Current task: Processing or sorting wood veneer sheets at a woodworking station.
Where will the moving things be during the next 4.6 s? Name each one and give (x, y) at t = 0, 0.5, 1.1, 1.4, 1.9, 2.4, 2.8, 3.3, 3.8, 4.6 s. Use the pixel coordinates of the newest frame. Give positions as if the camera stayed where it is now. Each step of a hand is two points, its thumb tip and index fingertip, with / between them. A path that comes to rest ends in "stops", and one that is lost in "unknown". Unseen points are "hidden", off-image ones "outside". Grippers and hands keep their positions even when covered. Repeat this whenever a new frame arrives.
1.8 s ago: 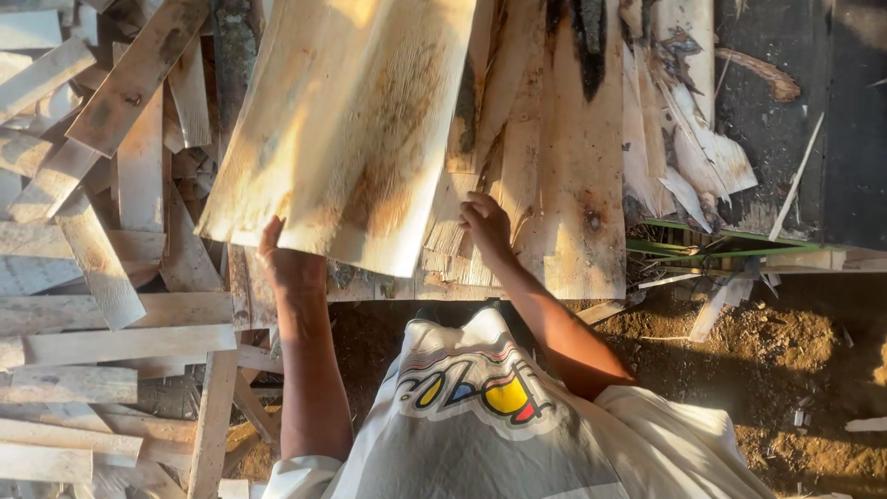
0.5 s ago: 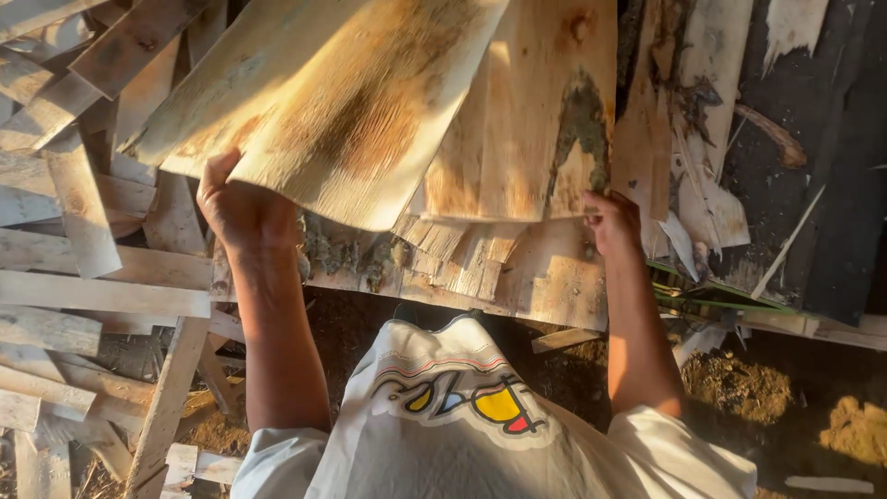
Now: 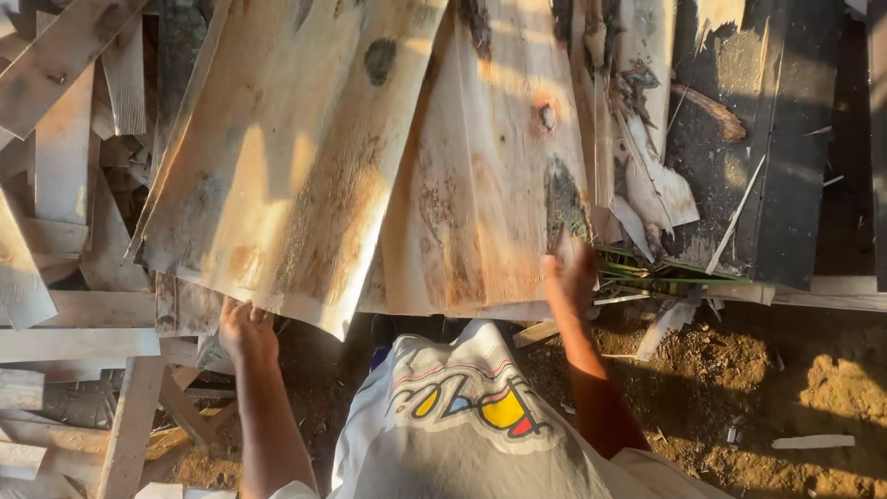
wide veneer sheet with dark knot: (298, 139) (298, 113) (309, 98) (305, 99) (220, 127) (219, 122) (233, 125) (262, 118) (263, 110) (321, 95)
left hand: (249, 301)/(236, 301) (372, 271)/(335, 231) (232, 267)/(225, 277) (179, 254)/(186, 253) (149, 292)/(153, 287) (168, 288)/(183, 276) (200, 287)/(204, 279) (196, 275)/(168, 273) (179, 270)/(192, 265) (294, 287)/(298, 279)
right hand: (551, 258)/(579, 235) (454, 244)/(470, 212) (380, 220)/(406, 199) (379, 220)/(412, 203) (334, 219)/(365, 193) (342, 231)/(353, 209) (325, 213)/(326, 211) (332, 235)/(367, 223) (313, 215)/(336, 189) (416, 196)/(433, 172)

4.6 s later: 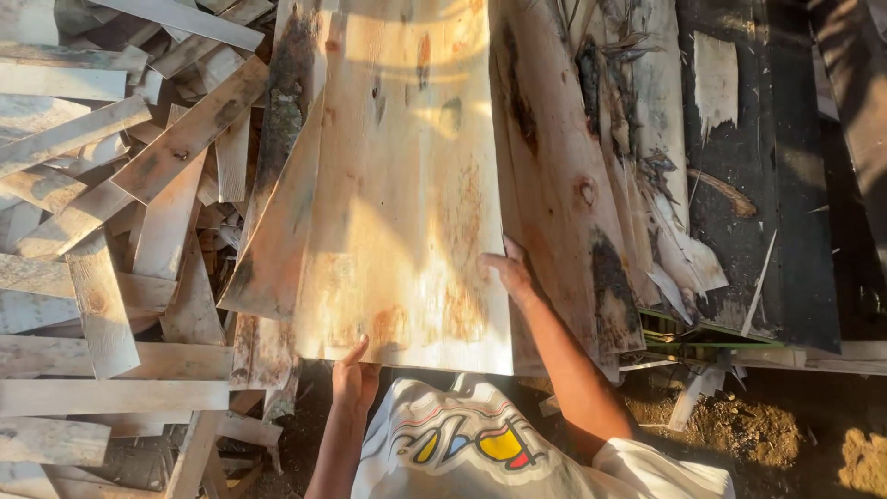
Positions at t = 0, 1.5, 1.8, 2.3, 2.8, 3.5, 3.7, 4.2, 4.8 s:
wide veneer sheet with dark knot: (405, 166) (730, 231) (804, 218) (773, 238) (835, 268) (818, 260) (816, 250) (794, 242) (805, 221)
left hand: (362, 338)/(364, 330) (640, 375)/(633, 356) (722, 386)/(713, 372) (755, 413)/(734, 391) (812, 449)/(777, 411) (810, 394)/(791, 374) (801, 395)/(781, 372) (789, 382)/(777, 368) (795, 340)/(781, 320)
right hand: (484, 253)/(496, 233) (782, 335)/(792, 309) (830, 345)/(827, 331) (803, 375)/(803, 363) outside outside outside outside outside

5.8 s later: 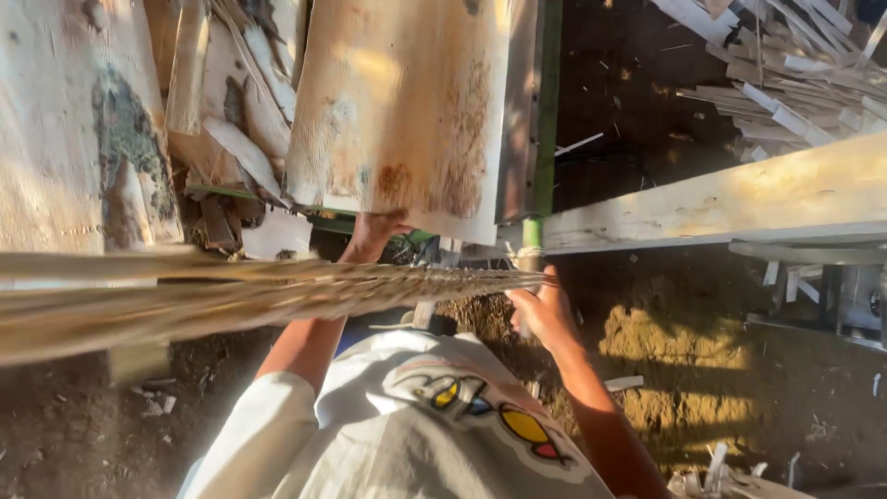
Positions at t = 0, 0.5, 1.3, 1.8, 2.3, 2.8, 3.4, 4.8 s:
wide veneer sheet with dark knot: (402, 76) (393, 65) (406, 64) (400, 87) (399, 102) (426, 84) (420, 59) (420, 84)
green cutter blade lever with roped handle: (538, 118) (510, 120) (547, 102) (547, 101) (561, 88) (564, 105) (557, 96) (560, 95)
left hand: (406, 222)/(407, 209) (400, 205)/(401, 196) (378, 247)/(394, 249) (340, 282)/(349, 284) (350, 326)/(350, 313) (378, 280)/(371, 260) (370, 272)/(361, 247) (361, 273)/(364, 260)
right hand: (509, 290)/(528, 278) (472, 285)/(482, 270) (510, 282)/(504, 270) (521, 278)/(499, 270) (543, 291)/(548, 264) (537, 294)/(544, 256) (527, 293)/(538, 249) (537, 290)/(542, 256)

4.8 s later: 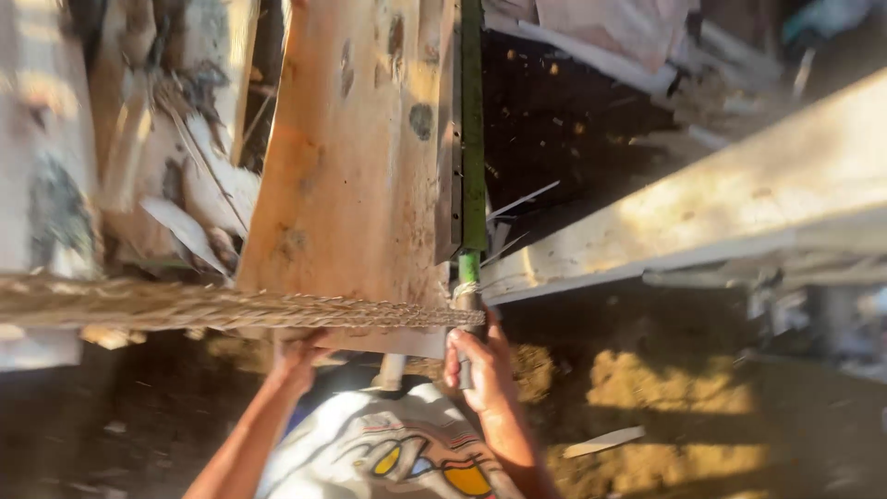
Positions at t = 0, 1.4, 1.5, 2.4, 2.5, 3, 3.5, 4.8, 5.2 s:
wide veneer sheet with dark knot: (358, 152) (348, 158) (346, 154) (369, 107) (372, 108) (369, 132) (362, 126) (371, 114) (375, 126)
green cutter blade lever with roped handle: (467, 152) (455, 149) (452, 150) (486, 156) (494, 155) (476, 167) (468, 161) (479, 185) (476, 179)
left hand: (309, 335)/(313, 321) (319, 302)/(325, 303) (323, 303)/(326, 306) (334, 293)/(323, 261) (339, 293)/(326, 258) (335, 296)/(323, 278) (348, 276)/(344, 268) (331, 265)/(323, 256) (357, 267)/(347, 256)
right hand: (454, 335)/(463, 302) (453, 334)/(456, 321) (448, 336)/(451, 320) (457, 334)/(470, 299) (459, 336)/(474, 299) (454, 340)/(460, 310) (458, 341)/(464, 320) (444, 339)/(458, 317) (459, 341)/(468, 326)

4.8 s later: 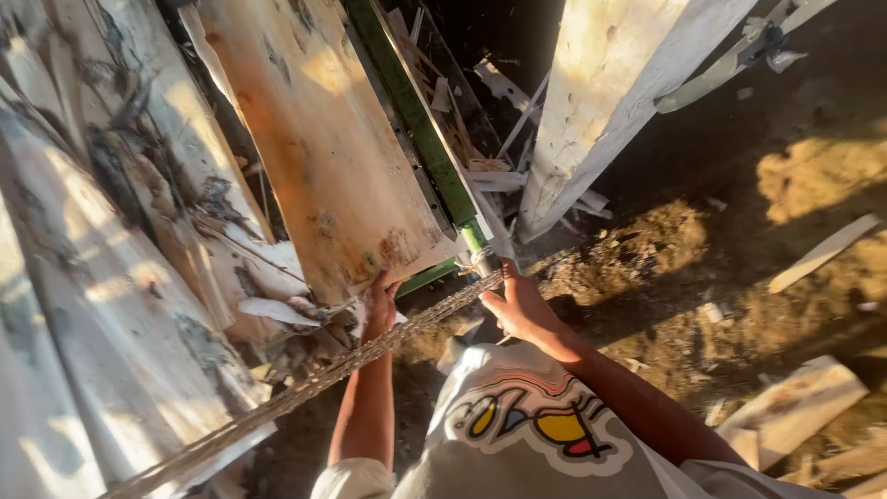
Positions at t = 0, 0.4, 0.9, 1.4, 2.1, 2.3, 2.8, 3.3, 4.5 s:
wide veneer sheet with dark knot: (326, 125) (340, 130) (352, 147) (354, 159) (349, 169) (352, 163) (341, 131) (331, 119) (251, 222)
green cutter blade lever with roped handle: (423, 132) (409, 133) (404, 121) (416, 141) (421, 116) stops
narrow veneer strip: hidden hidden hidden hidden (474, 145) (474, 145) (466, 123) (436, 130) (270, 177)
left hand: (384, 270)/(377, 265) (401, 261)/(391, 255) (403, 261)/(392, 255) (400, 271)/(399, 270) (410, 225)/(397, 216) (423, 211)/(403, 204) (427, 213)/(402, 201) (377, 247)/(327, 250) (277, 351)/(247, 353)
right hand: (484, 294)/(492, 263) (496, 290)/(501, 269) (506, 282)/(510, 257) (501, 291)/(509, 273) (529, 261)/(528, 251) (532, 248)/(538, 238) (517, 208)/(520, 217) (526, 182)/(526, 175) (494, 180)/(489, 176)

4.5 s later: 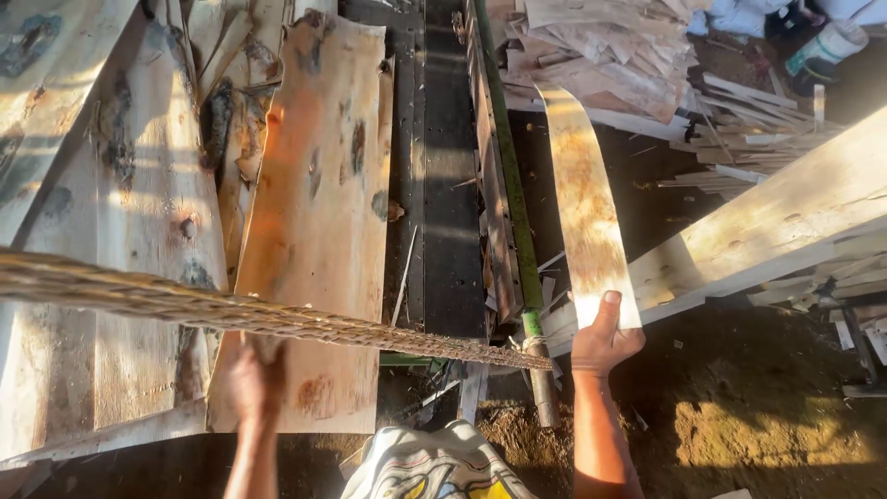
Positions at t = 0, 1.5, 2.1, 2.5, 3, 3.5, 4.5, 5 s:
green cutter blade lever with roped handle: (506, 187) (521, 203) (520, 193) (521, 195) (520, 194) (520, 192) (522, 225) (521, 217)
narrow veneer strip: (585, 201) (429, 224) (442, 203) (445, 200) (448, 196) (447, 214) (465, 231) (468, 213)
left hand: (285, 341)/(250, 328) (430, 339)/(417, 314) (441, 335)/(432, 305) (445, 330)/(436, 300) (450, 314)/(441, 286) (451, 331)/(443, 303) (459, 356)/(447, 322) (459, 315)/(452, 281)
right hand: (614, 289)/(600, 286) (545, 380)/(546, 345) (550, 378)/(550, 340) (548, 381)/(550, 342) (553, 376)/(553, 338) (550, 370)/(549, 334) (537, 382)/(539, 347) (536, 381)/(538, 350)

